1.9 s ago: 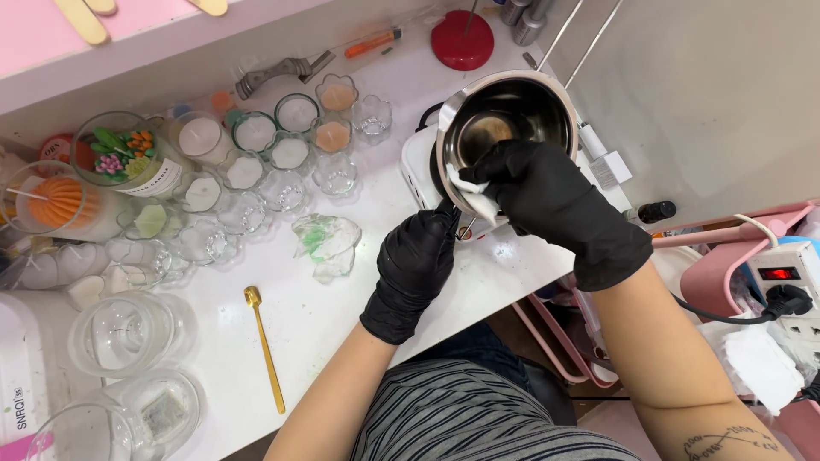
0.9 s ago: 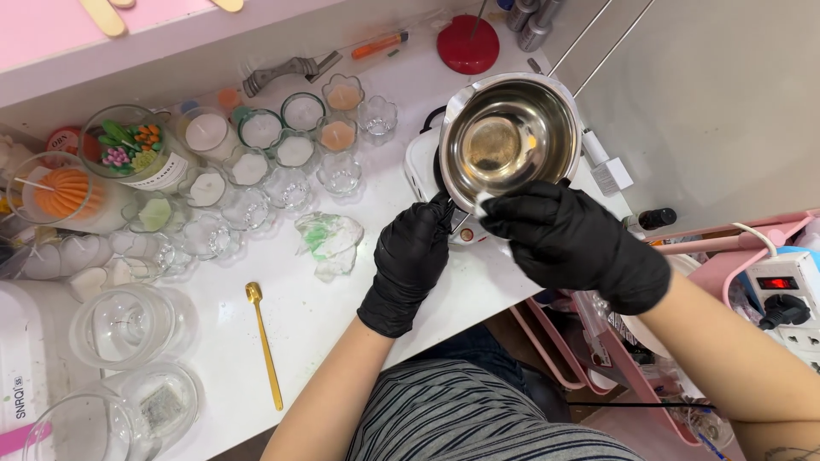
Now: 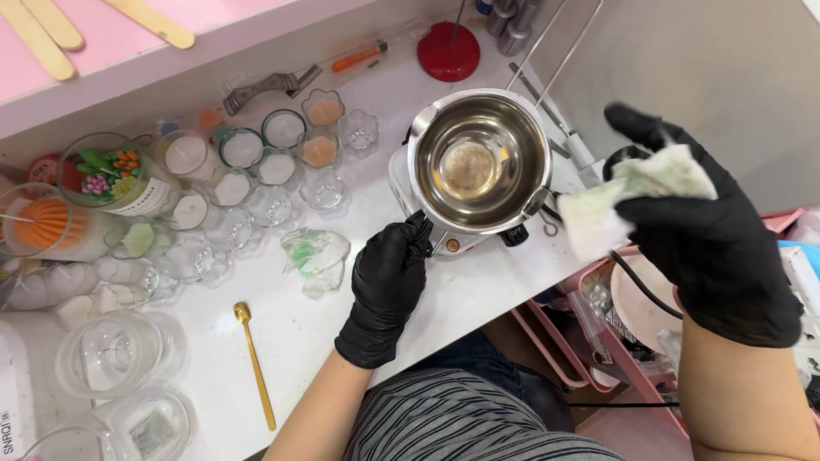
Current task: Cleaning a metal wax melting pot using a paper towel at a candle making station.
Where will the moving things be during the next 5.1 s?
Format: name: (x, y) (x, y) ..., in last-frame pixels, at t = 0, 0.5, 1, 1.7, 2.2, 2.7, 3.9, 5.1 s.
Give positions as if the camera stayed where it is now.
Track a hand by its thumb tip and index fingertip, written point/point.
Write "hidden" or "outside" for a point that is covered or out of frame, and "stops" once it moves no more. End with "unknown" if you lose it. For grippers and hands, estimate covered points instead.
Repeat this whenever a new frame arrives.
steel wax melting pot: (479, 161) (467, 167) (465, 169) (463, 173) (470, 162) (462, 173) (436, 192) (361, 381)
white paper towel with faint stains: (628, 195) (628, 195) (572, 129) (453, 153) (446, 181) (435, 129) (416, 248) (435, 211)
left hand: (414, 245)/(423, 219) (403, 224)/(400, 214) (400, 221)/(403, 221) (411, 241)/(412, 217) (418, 245)/(422, 218) (415, 244)/(419, 213) (414, 281)/(401, 262) (270, 411)/(289, 409)
right hand: (628, 212)/(624, 129) (630, 214)/(636, 153) (545, 139)/(546, 114) (469, 182)/(443, 147) (449, 204)/(437, 181) (442, 126)/(438, 99) (413, 277)/(394, 237) (450, 257)/(444, 248)

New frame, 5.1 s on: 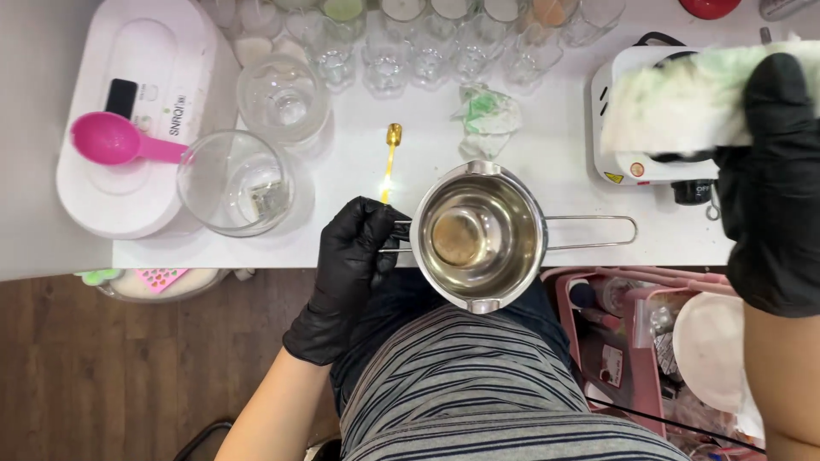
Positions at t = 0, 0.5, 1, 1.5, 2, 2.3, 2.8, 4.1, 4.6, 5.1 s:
steel wax melting pot: (478, 237) (481, 212) (460, 220) (453, 218) (456, 218) (454, 216) (457, 217) (461, 194) (460, 184) (448, 185)
white paper towel with faint stains: (692, 102) (501, 240) (520, 157) (508, 192) (491, 173) (508, 204) (495, 173) (491, 206) (465, 229) (463, 260)
left hand: (384, 213)/(396, 224) (415, 216)/(417, 216) (396, 192)/(392, 193) (385, 178)/(381, 200) (387, 177)/(379, 194) (377, 180)/(378, 203) (385, 183)/(380, 203) (394, 172)/(386, 196) (380, 164)/(376, 192) (366, 167)/(368, 181)
right hand: (669, 160)/(660, 151) (548, 251)/(514, 231) (552, 181)/(514, 135) (529, 252)/(501, 189) (528, 226)/(493, 168) (545, 261)/(508, 205) (528, 226)/(498, 171) (491, 267)/(472, 228) (465, 283)/(454, 245) (479, 282)/(467, 269)

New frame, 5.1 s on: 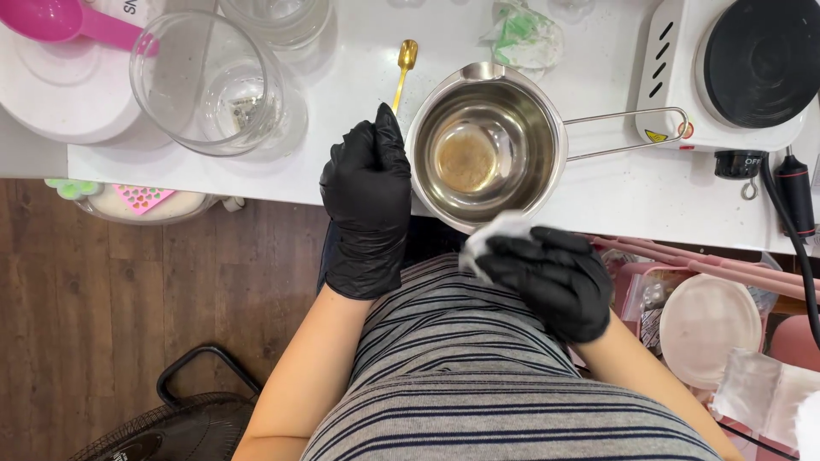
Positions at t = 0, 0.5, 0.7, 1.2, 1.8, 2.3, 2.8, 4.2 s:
steel wax melting pot: (486, 151) (497, 150) (495, 151) (514, 170) (539, 175) (515, 159) (420, 82) (426, 75)
white paper towel with faint stains: (489, 242) (454, 232) (459, 228) (641, 218) (648, 230) (621, 227) (502, 180) (662, 236)
long gold spoon: (401, 82) (401, 82) (401, 82) (401, 82) (409, 118) (377, 114) (389, 138) (426, 121)
left hand: (388, 119)/(389, 135) (396, 118)/(391, 152) (395, 120)/(390, 152) (383, 120)/(374, 108) (406, 164)/(387, 152) (374, 187)/(367, 175) (367, 171)/(354, 152) (680, 216)/(662, 187)
right hand: (505, 269)/(493, 253) (483, 251)/(457, 226) (487, 253)/(459, 238) (633, 247)/(610, 220) (648, 251)/(627, 219) (624, 256)/(593, 236) (492, 217)/(490, 179) (660, 241)/(652, 223)

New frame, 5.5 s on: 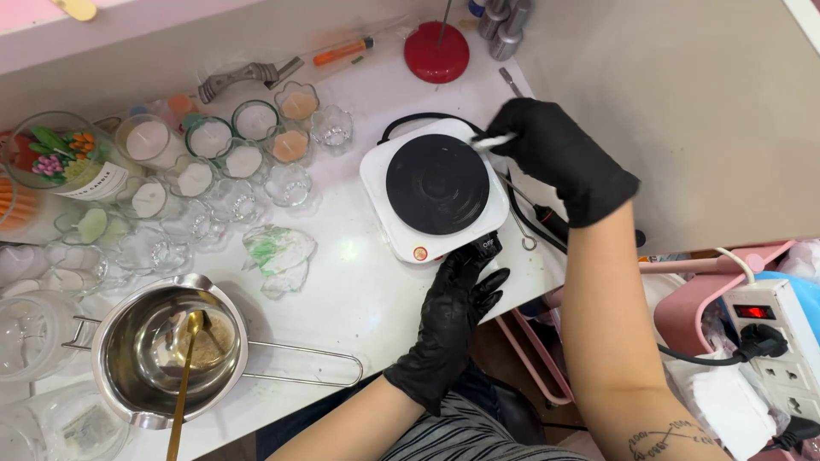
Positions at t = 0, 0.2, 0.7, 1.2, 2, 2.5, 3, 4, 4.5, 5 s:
white paper towel with faint stains: (492, 141) (474, 123) (512, 180) (514, 198) (497, 206) (483, 240) (479, 239) (482, 237) (537, 235) (420, 253)
left hand: (466, 262)/(481, 242) (473, 261)/(490, 243) (468, 266)/(486, 246) (468, 270)/(485, 246) (466, 269)/(482, 246) (465, 274)/(478, 254) (469, 273)/(477, 252) (467, 277)/(476, 251) (478, 321)/(492, 296) (433, 269)/(416, 252)
right hand: (496, 146)/(495, 139) (490, 124)/(477, 116) (514, 188)/(500, 170) (528, 213)/(503, 180) (516, 226)/(500, 202) (509, 245)/(476, 229) (506, 246)/(472, 229) (508, 239)/(473, 224) (552, 230)/(555, 216) (487, 282)/(496, 248)

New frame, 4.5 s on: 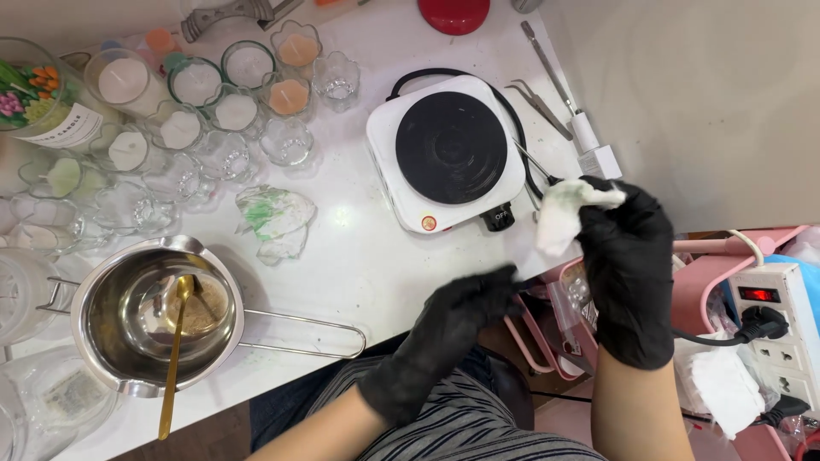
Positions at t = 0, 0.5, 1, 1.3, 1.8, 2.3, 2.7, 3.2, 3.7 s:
white paper towel with faint stains: (568, 210) (450, 220) (502, 76) (470, 81) (415, 100) (391, 132) (399, 143) (435, 212) (417, 203)
left hand: (497, 296)/(512, 271) (465, 239)/(445, 219) (493, 50)/(498, 57) (469, 64)/(466, 75) (403, 104)/(406, 100) (394, 108)/(390, 102) (398, 117)/(386, 109) (422, 186)/(405, 179) (413, 182)/(395, 174)
right hand: (585, 206)/(591, 191) (511, 256)/(524, 220) (560, 232)/(568, 205) (558, 236)/(566, 204) (557, 234)/(564, 202) (557, 236)/(561, 210) (556, 235)/(558, 210) (546, 234)/(548, 209) (549, 234)/(550, 211)

